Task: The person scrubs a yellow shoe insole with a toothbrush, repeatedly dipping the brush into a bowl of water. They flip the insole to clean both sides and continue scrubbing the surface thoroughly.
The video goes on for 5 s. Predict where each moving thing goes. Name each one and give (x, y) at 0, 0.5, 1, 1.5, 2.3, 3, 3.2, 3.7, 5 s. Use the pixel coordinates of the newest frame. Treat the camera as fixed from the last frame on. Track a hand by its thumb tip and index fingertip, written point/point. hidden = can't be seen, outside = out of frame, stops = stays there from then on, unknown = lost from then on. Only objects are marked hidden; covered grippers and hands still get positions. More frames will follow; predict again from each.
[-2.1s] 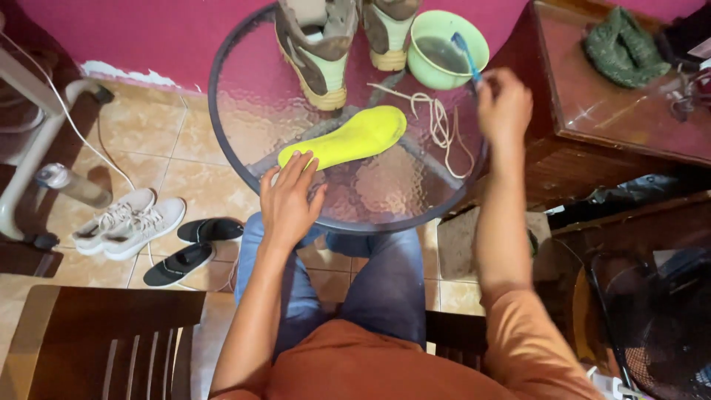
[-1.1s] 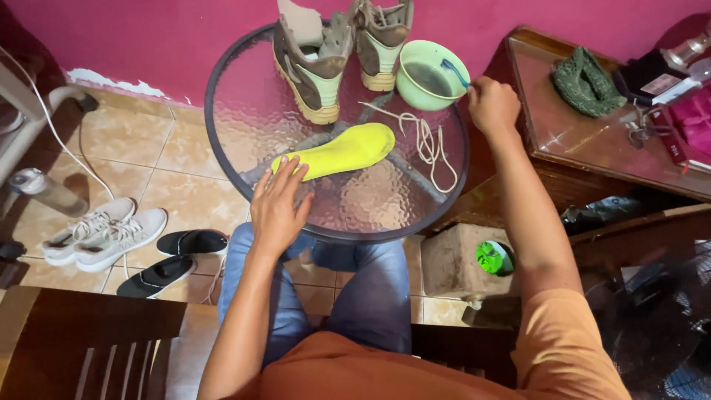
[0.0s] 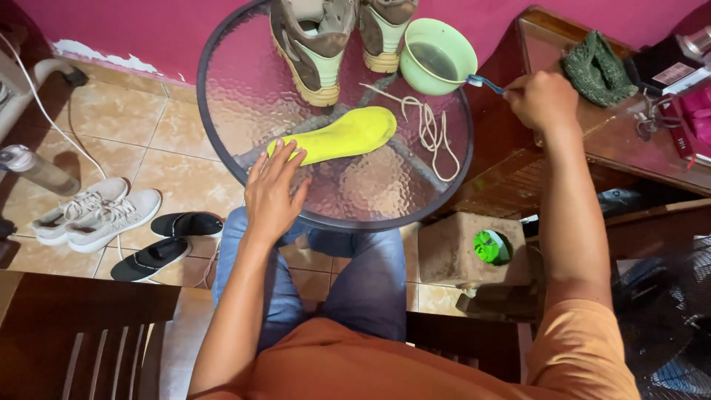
blue toothbrush: (492, 87) (476, 87) (496, 74) (406, 147) (341, 154) (331, 150) (314, 161) (323, 156) (367, 123)
left hand: (305, 179)/(304, 154) (304, 179)/(303, 154) (308, 177)/(295, 144) (299, 169)/(291, 154) (301, 175)/(279, 162) (299, 173)/(269, 158) (300, 173)/(271, 159) (301, 170)/(285, 141) (340, 187)/(330, 158)
right hand: (510, 93)/(506, 90) (491, 101)/(489, 97) (503, 86)/(500, 76) (421, 169)/(416, 156) (354, 179)/(352, 178) (346, 171)/(342, 164) (336, 180)/(333, 177) (345, 181)/(344, 181) (382, 137)/(381, 134)

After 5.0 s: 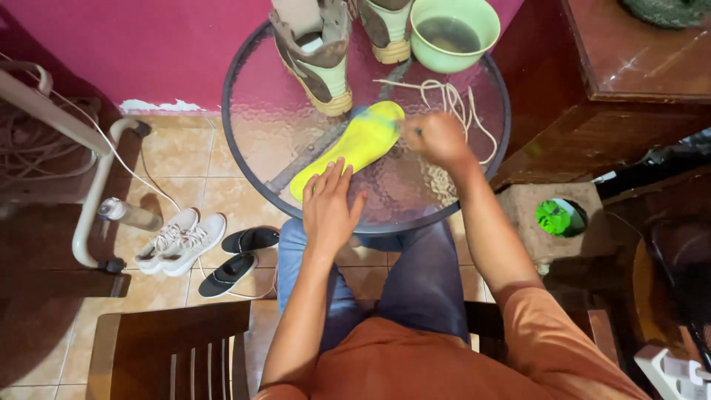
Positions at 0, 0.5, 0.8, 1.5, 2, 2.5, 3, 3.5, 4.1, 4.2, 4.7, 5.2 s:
blue toothbrush: (384, 121) (387, 128) (386, 130) (418, 106) (405, 118) (395, 131) (414, 121) (397, 128) (400, 131) (423, 121) (416, 136) (421, 133)
left hand: (366, 194)/(351, 167) (366, 192)/(350, 163) (373, 190)/(352, 166) (372, 193)/(348, 167) (372, 190)/(348, 165) (386, 184)/(353, 155) (408, 177)/(386, 147) (407, 179)/(385, 149) stops
right hand: (402, 133)/(401, 129) (405, 137)/(396, 130) (404, 140)/(395, 132) (433, 123)/(426, 113) (420, 133)/(413, 125) (414, 145)/(407, 136) (422, 135)/(421, 128) (411, 145)/(405, 138) (415, 143)/(408, 134) (436, 132)/(432, 129) (434, 155)/(430, 151) (436, 150)/(432, 145)

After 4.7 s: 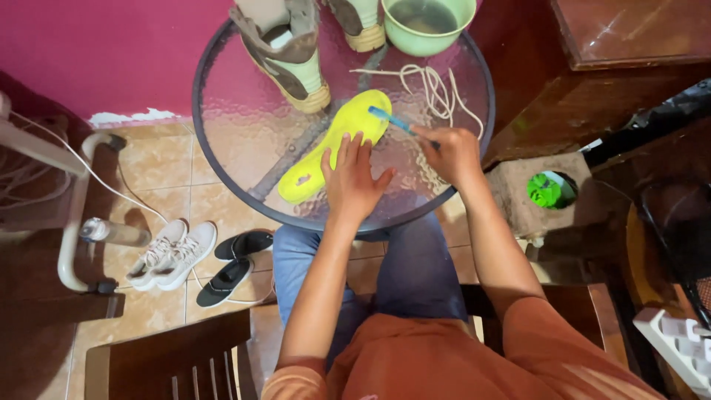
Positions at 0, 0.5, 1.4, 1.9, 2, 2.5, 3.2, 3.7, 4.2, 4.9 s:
blue toothbrush: (400, 124) (405, 121) (410, 127) (414, 124) (419, 121) (408, 132) (384, 163) (398, 143) (389, 143) (374, 166)
left hand: (394, 171)/(369, 143) (394, 173)/(370, 146) (392, 172)/(372, 145) (392, 174)/(372, 148) (393, 172)/(372, 146) (393, 172)/(372, 146) (359, 188)/(334, 162) (358, 188)/(334, 162) (359, 188)/(335, 163) (320, 192)/(307, 176)
right hand: (421, 143)/(416, 139) (422, 138)/(418, 133) (431, 146)/(422, 133) (435, 141)/(427, 129) (438, 138)/(430, 126) (432, 150)/(425, 144) (409, 179)/(399, 169) (417, 165)/(411, 162) (410, 157)/(403, 156) (396, 186)/(392, 183)

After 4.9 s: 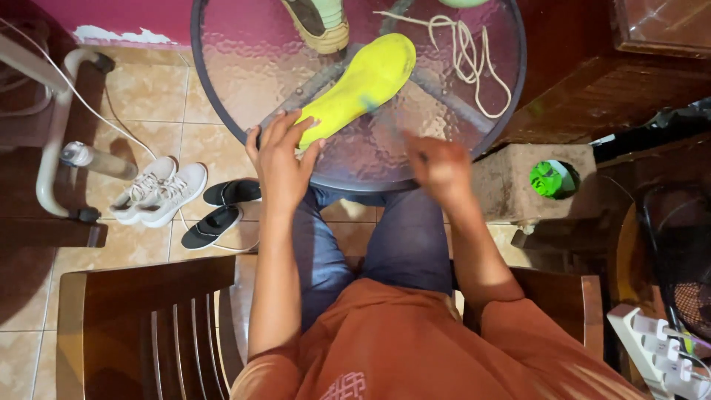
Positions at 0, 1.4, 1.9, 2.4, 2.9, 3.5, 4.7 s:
yellow shoe insole: (353, 94) (350, 98) (351, 97) (353, 96) (370, 89) (362, 90) (356, 81)
blue toothbrush: (387, 124) (362, 120) (353, 141) (382, 127) (358, 143) (355, 145) (408, 99)
left hand: (325, 144)/(313, 124) (306, 147)/(300, 134) (301, 153)/(297, 134) (321, 157)/(306, 117) (323, 129)/(325, 120) (316, 128)/(315, 123) (319, 118)/(321, 107)
right hand: (407, 149)/(403, 146) (385, 143)/(378, 131) (379, 161)/(374, 151) (407, 156)/(401, 144) (374, 169)/(373, 154) (372, 165)/(371, 154) (426, 130)/(421, 112)

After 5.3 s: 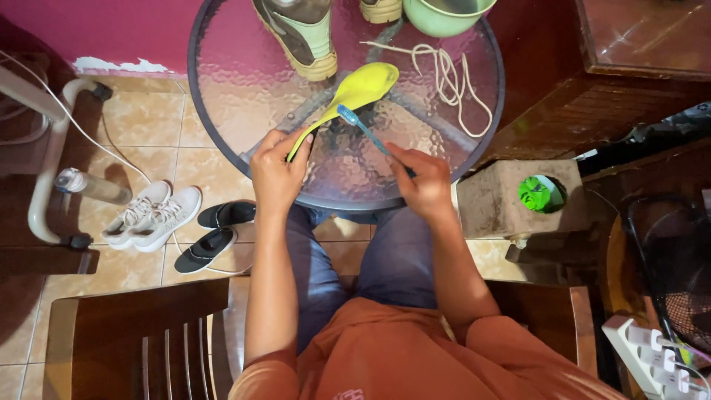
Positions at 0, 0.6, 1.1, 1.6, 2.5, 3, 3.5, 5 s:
yellow shoe insole: (342, 104) (342, 110) (351, 96) (329, 115) (341, 123) (343, 126) (311, 112) (350, 120)
blue toothbrush: (371, 136) (405, 113) (413, 110) (379, 138) (395, 140) (399, 146) (390, 155) (436, 135)
left hand: (308, 138)/(309, 128) (299, 144)/(287, 114) (369, 125)/(367, 103) (337, 127)/(345, 119) (354, 127)/(354, 119) (363, 131)/(362, 118) (372, 130)/(374, 122) (352, 119)/(330, 111)
right hand: (386, 159)/(383, 147) (417, 139)/(416, 125) (425, 138)/(424, 123) (397, 165)/(395, 153) (411, 172)/(409, 159) (411, 181)/(413, 167) (406, 186)/(406, 172) (447, 176)/(452, 160)

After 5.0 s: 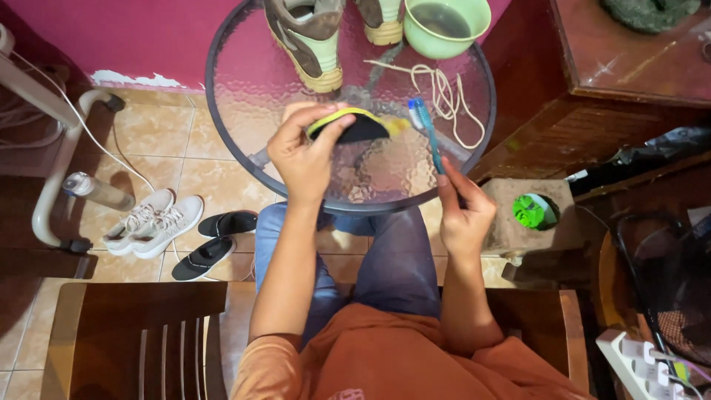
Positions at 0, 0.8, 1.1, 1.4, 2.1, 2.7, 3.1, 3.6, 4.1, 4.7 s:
yellow shoe insole: (353, 123) (361, 127) (357, 130) (361, 130) (352, 133) (349, 138) stops
blue toothbrush: (431, 139) (395, 147) (401, 143) (372, 155) (379, 147) (407, 142) (463, 125) (463, 129) (475, 11) (473, 8)
left hand: (356, 119)/(336, 110) (336, 138)/(317, 145) (326, 140)/(306, 143) (318, 149)/(319, 136) (324, 149)/(315, 156) (307, 150)/(305, 160) (335, 183)/(325, 179) (370, 245)/(361, 248) (356, 313)/(367, 312) (348, 316)/(353, 315)
right hand: (441, 177)/(445, 162) (407, 180)/(408, 166) (412, 171)/(413, 155) (388, 180)/(386, 166) (393, 176)/(391, 163) (420, 165)/(419, 152) (470, 157)/(471, 141) (469, 161)/(472, 145) (489, 29)/(487, 23) (496, 16)/(486, 8)

